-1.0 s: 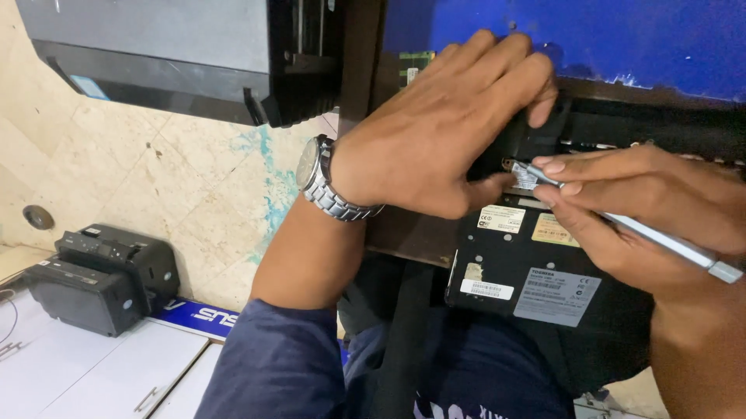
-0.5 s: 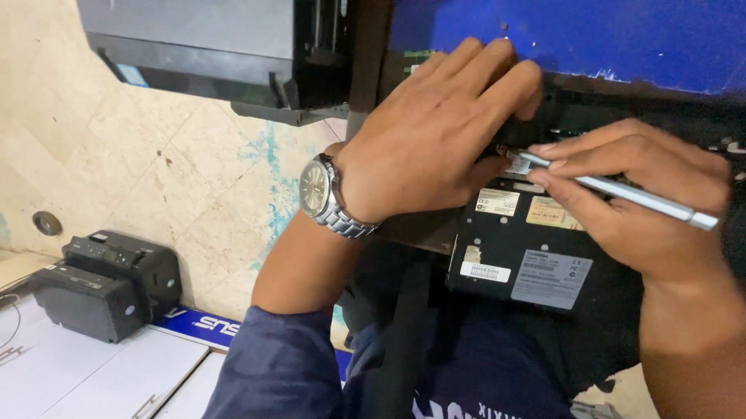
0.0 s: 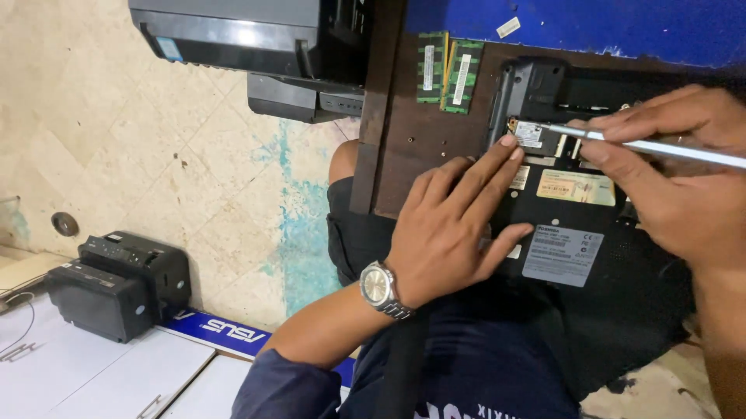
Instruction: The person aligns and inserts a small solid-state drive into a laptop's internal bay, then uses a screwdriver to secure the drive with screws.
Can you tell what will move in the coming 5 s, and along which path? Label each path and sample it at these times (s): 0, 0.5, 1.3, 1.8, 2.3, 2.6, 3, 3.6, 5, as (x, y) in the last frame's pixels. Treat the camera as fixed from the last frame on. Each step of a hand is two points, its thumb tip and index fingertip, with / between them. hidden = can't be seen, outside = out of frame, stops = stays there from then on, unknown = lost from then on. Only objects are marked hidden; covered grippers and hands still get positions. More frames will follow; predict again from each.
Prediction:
silver precision screwdriver: (653, 148) (620, 154) (608, 170) (605, 161) (611, 160) (611, 155) (621, 159) (584, 180) hidden
left hand: (531, 225)/(518, 152) (530, 226)/(522, 152) (532, 227)/(524, 153) (532, 227)/(523, 155) (532, 229)/(523, 155) (531, 228)/(524, 154) (532, 231)/(524, 157) (531, 228)/(520, 162) (527, 237)/(539, 155)
right hand: (583, 137)/(603, 130) (554, 142)/(578, 145) (552, 165)/(569, 155) (548, 161)/(571, 154) (552, 155)/(572, 150) (551, 153)/(577, 147) (551, 155)/(578, 151) (549, 184)/(547, 166) unknown

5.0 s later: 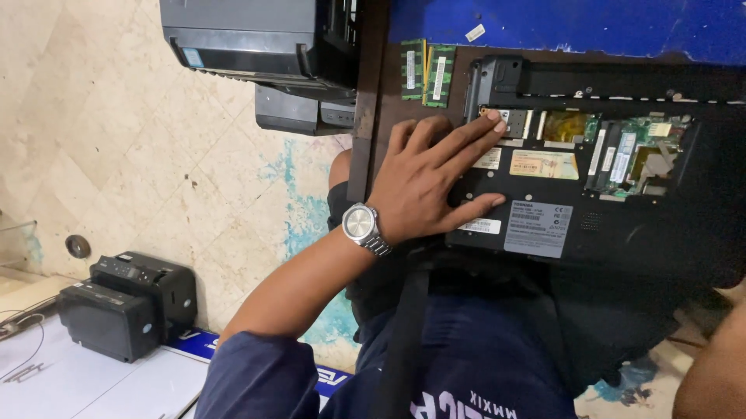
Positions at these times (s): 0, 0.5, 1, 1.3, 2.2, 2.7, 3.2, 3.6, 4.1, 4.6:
silver precision screwdriver: hidden hidden outside outside (587, 150) (574, 167) (570, 163) (556, 154) (566, 158) (552, 156)
left hand: (499, 200)/(502, 126) (502, 201)/(503, 126) (482, 169)/(469, 100) (468, 140)/(467, 107) (474, 149)/(490, 140) (476, 138)/(493, 121) (477, 140)/(493, 126) (473, 140)/(492, 128) (474, 143)/(490, 127) (474, 139)/(484, 131)

